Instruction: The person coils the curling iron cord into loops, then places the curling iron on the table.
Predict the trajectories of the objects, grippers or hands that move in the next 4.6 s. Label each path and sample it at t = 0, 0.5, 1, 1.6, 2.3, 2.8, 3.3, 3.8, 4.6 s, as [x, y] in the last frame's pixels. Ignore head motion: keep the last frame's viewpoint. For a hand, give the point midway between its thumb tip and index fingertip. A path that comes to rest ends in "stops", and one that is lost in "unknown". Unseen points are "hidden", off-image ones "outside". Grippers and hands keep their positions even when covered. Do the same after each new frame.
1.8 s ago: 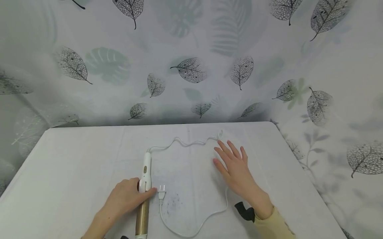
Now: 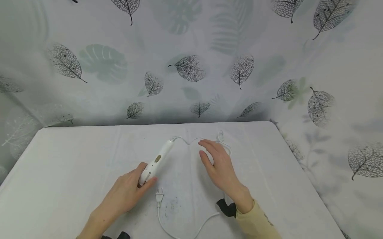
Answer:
white and gold curling iron with cord: [143, 181] [144, 177] [144, 177] [145, 183] [146, 188] [146, 188] [146, 187] [144, 182] [136, 175]
left hand: [155, 175] [158, 173] [159, 174] [163, 180] [164, 187] [164, 191] [163, 188] [159, 183] [149, 176]
right hand: [201, 148] [203, 147] [198, 158] [196, 165] [193, 167] [191, 167] [190, 168] [188, 168] [186, 171]

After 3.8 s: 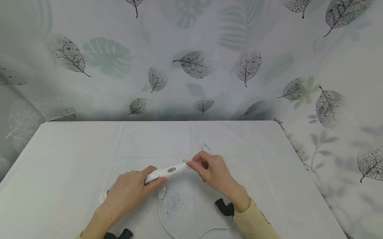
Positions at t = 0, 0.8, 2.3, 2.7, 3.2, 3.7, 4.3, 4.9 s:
white and gold curling iron with cord: [147, 179] [139, 172] [144, 178] [148, 186] [151, 191] [147, 189] [146, 186] [143, 181]
left hand: [162, 181] [152, 173] [157, 180] [161, 191] [163, 199] [161, 196] [160, 191] [155, 185]
right hand: [192, 166] [189, 170] [193, 175] [193, 171] [193, 168] stops

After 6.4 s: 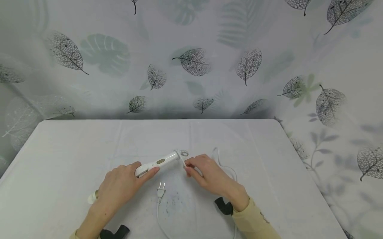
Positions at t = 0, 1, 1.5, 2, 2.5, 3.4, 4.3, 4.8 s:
white and gold curling iron with cord: [138, 173] [138, 170] [142, 174] [141, 175] [144, 183] [148, 186] [146, 184] [144, 180]
left hand: [150, 172] [149, 172] [156, 175] [154, 179] [157, 189] [162, 192] [161, 185] [158, 179]

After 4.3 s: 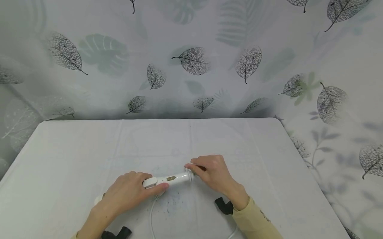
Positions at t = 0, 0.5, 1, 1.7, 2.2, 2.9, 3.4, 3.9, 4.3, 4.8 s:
white and gold curling iron with cord: [146, 185] [144, 180] [143, 178] [139, 173] [139, 172] [138, 171] [140, 172] [144, 177] [144, 179] [148, 186]
left hand: [161, 185] [158, 179] [158, 178] [154, 173] [152, 173] [151, 172] [155, 174] [157, 181] [157, 184] [159, 192]
right hand: [190, 169] [189, 171] [188, 174] [187, 171] [190, 169] [191, 165] [189, 168] [197, 168] [198, 171] [194, 169]

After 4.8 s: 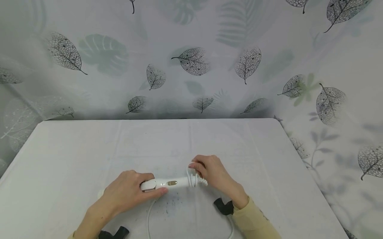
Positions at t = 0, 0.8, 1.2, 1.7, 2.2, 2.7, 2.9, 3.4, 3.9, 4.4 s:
white and gold curling iron with cord: [147, 186] [148, 189] [147, 189] [141, 181] [138, 176] [134, 169] [133, 169] [133, 168] [135, 169] [140, 174]
left hand: [158, 192] [158, 197] [160, 195] [156, 185] [152, 177] [148, 169] [146, 169] [146, 168] [149, 171] [155, 175]
right hand: [193, 169] [191, 172] [191, 176] [187, 173] [184, 171] [186, 172] [186, 171] [186, 172] [185, 178] [183, 178]

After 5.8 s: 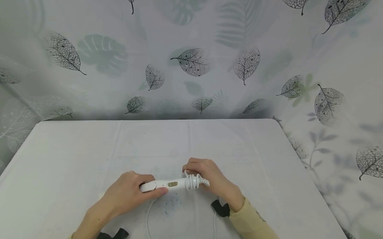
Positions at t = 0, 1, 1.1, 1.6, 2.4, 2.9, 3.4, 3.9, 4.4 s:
white and gold curling iron with cord: [146, 187] [147, 191] [147, 190] [145, 189] [142, 182] [138, 178] [136, 175] [136, 174] [134, 172]
left hand: [159, 194] [158, 199] [157, 198] [158, 196] [157, 185] [151, 177] [151, 173] stops

